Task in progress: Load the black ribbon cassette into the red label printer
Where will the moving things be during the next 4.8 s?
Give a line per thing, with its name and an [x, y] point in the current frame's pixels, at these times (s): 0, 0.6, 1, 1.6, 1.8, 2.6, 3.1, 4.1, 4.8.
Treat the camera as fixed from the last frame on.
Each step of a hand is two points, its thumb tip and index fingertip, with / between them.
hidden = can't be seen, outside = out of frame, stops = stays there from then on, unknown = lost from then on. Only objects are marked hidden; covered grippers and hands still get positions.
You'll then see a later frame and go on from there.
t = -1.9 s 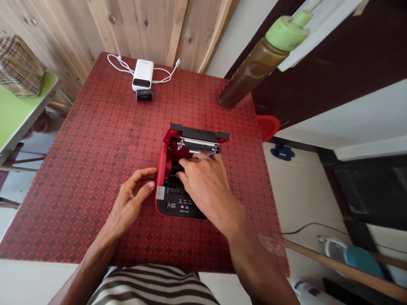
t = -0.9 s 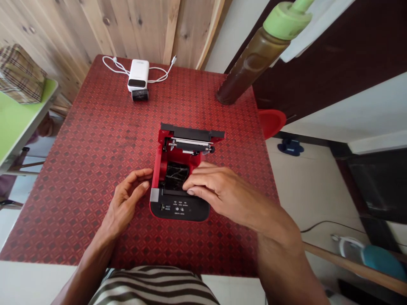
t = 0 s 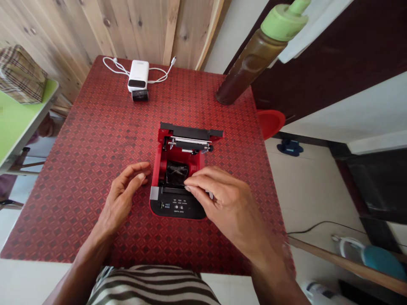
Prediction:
black label printer lid: [190, 134] [190, 147] [182, 161] [182, 162] [181, 162] [181, 162] [188, 140] [189, 133] [189, 133]
left hand: [145, 172]/[150, 167] [168, 132]/[164, 123] [167, 174]/[163, 151] [171, 176]/[166, 151] [161, 174]/[157, 154] [159, 185]/[157, 163] [160, 185]/[157, 162] [157, 187]/[156, 164] [157, 188]/[156, 164]
right hand: [188, 181]/[183, 189] [199, 199]/[185, 194] [197, 202]/[184, 197] [195, 196]/[194, 181] [202, 203]/[203, 185] [202, 208]/[223, 181] [201, 210]/[222, 183] [191, 169]/[181, 175] [177, 168]/[173, 168]

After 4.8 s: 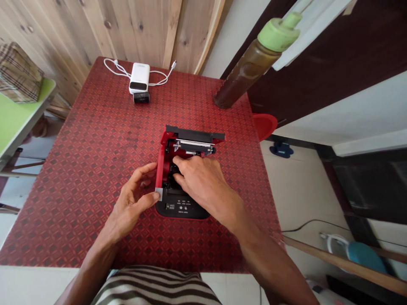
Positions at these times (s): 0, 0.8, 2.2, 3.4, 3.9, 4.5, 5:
black ribbon roll with white core: [176, 170] [245, 148] [209, 161] stops
black ribbon roll with white core: hidden [212, 198] [212, 197] [197, 200] [180, 175] [176, 171] [177, 174]
right hand: [179, 170]/[175, 169] [234, 146]/[245, 149] [207, 205]/[205, 190] [194, 205]/[201, 190] [182, 175]/[180, 174] [182, 172]/[179, 171] [193, 178]/[179, 178]

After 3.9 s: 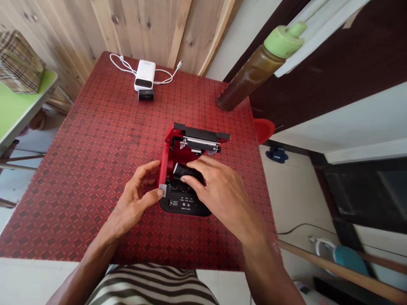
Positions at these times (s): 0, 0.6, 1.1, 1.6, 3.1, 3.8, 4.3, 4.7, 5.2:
black label printer lid: [201, 135] [201, 135] [201, 135] [201, 135] [192, 157] [188, 161] stops
left hand: [167, 187]/[162, 164] [166, 187]/[162, 165] [166, 187]/[162, 164] [166, 188]/[162, 164] [178, 160]/[170, 144] [176, 171]/[169, 150] [173, 173]/[166, 152] [163, 185]/[162, 163] [164, 184]/[161, 161]
right hand: [185, 173]/[182, 172] [184, 171]/[181, 169] [197, 177]/[183, 176] [194, 175]/[181, 179] [205, 193]/[193, 192] [204, 194]/[197, 187] [204, 200]/[204, 182] [217, 207]/[210, 182] [211, 220]/[203, 184]

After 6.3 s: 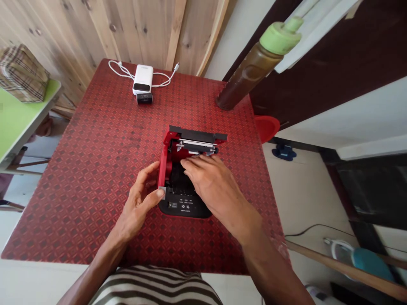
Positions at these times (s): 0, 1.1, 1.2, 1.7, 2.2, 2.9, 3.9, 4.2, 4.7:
black ribbon roll with white core: [214, 162] [214, 162] [214, 162] [214, 162] [214, 162] [211, 161] [190, 175] [179, 168] [178, 170]
black ribbon roll with white core: [179, 170] [178, 169] [186, 170] [239, 192] [214, 202] stops
right hand: [186, 168]/[179, 169] [184, 169]/[177, 175] [191, 172]/[183, 174] [227, 186]/[239, 188] [206, 203]/[208, 196] [201, 167]/[201, 158] [194, 179]/[186, 169] [187, 173]/[179, 169] [183, 172]/[179, 170]

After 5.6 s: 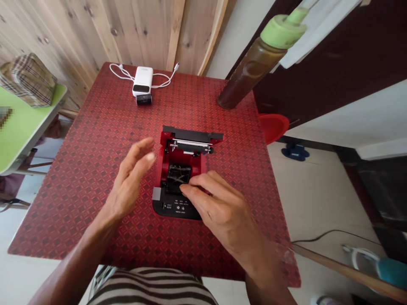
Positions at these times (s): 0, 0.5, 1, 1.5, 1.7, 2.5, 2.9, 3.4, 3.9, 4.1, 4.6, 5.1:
black label printer lid: [192, 137] [191, 150] [184, 163] [183, 164] [191, 137] stops
black ribbon roll with white core: [179, 173] [180, 179] hidden hidden hidden hidden hidden [180, 173] [174, 171] [174, 169] [175, 168] [231, 171]
left hand: [152, 151]/[155, 141] [173, 144]/[164, 131] [171, 175]/[164, 154] [169, 177]/[162, 156] [159, 180]/[159, 160] [159, 187]/[158, 162] [161, 187]/[159, 161] [159, 188]/[158, 162] [156, 186]/[159, 163] stops
right hand: [189, 188]/[178, 191] [196, 200]/[181, 193] [190, 200]/[182, 195] [192, 203]/[189, 187] [212, 207]/[209, 191] [210, 205]/[212, 193] [210, 205]/[215, 192] [211, 187]/[202, 181] [179, 168]/[175, 172] [179, 163]/[174, 164] [178, 167]/[173, 168] [226, 174]/[229, 167]

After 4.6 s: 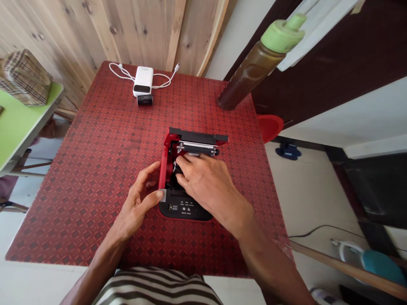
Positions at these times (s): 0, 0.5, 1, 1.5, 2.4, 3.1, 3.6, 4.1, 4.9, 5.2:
black ribbon roll with white core: [178, 169] [237, 172] [226, 161] [215, 173] [215, 174] [215, 174] hidden hidden hidden hidden
black ribbon roll with white core: [217, 203] [217, 203] [217, 203] [217, 203] [218, 202] [277, 240] [184, 180] [177, 171] [179, 173] [188, 174]
right hand: [181, 168]/[176, 169] [231, 175]/[235, 168] [219, 160]/[229, 164] [203, 172]/[217, 177] [208, 206]/[210, 199] [278, 254]/[223, 207] [188, 182]/[177, 176] [187, 173]/[180, 178] [189, 183]/[174, 183] [190, 188]/[184, 197]

